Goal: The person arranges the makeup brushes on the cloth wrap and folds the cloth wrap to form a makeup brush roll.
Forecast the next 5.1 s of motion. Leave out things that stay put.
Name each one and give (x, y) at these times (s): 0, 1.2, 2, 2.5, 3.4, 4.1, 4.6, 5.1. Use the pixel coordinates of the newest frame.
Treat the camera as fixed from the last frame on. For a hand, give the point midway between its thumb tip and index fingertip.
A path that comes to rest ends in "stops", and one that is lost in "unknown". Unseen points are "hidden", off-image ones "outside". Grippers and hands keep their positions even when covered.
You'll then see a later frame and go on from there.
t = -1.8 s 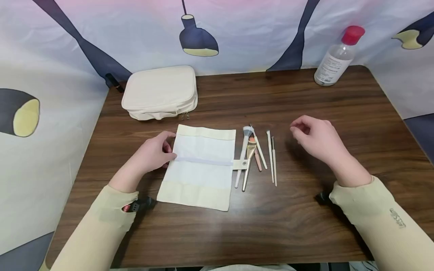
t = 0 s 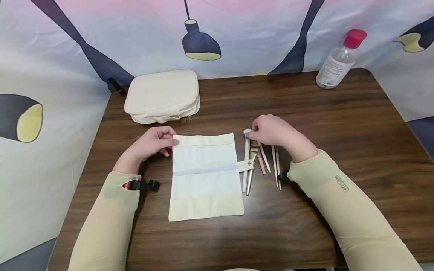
large white makeup brush with gray bristles: (246, 157) (246, 157) (251, 157) (252, 153) (250, 144) (246, 142) (240, 142) (238, 140)
right hand: (249, 137) (245, 142) (246, 142) (245, 136) (238, 127) (234, 123) stops

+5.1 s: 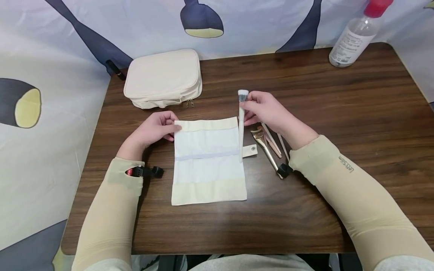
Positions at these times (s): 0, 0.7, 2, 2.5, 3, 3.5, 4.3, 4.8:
large white makeup brush with gray bristles: (241, 126) (240, 121) (241, 117) (239, 116) (234, 117) (233, 118) (226, 119) (224, 118)
right hand: (236, 106) (237, 102) (241, 98) (239, 98) (234, 99) (233, 100) (225, 101) (223, 99)

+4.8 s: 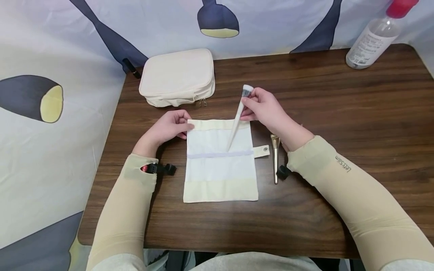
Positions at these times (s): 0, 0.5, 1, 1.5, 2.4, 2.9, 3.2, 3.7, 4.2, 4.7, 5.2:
large white makeup brush with gray bristles: (237, 118) (235, 118) (233, 116) (230, 117) (226, 117) (224, 117) (222, 117) (219, 117) (217, 117) (215, 118) (209, 117)
right hand: (237, 99) (235, 100) (233, 99) (229, 100) (225, 99) (223, 99) (221, 100) (219, 99) (215, 99) (214, 99) (208, 99)

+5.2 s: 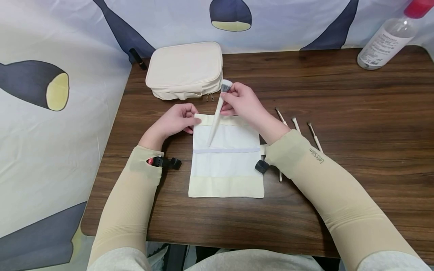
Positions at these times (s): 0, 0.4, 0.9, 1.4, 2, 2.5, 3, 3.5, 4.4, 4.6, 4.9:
large white makeup brush with gray bristles: (218, 113) (216, 114) (212, 116) (213, 118) (213, 121) (212, 123) (211, 125) (211, 127) stops
right hand: (217, 94) (215, 96) (212, 98) (211, 100) (212, 102) (211, 105) (210, 107) (209, 109) stops

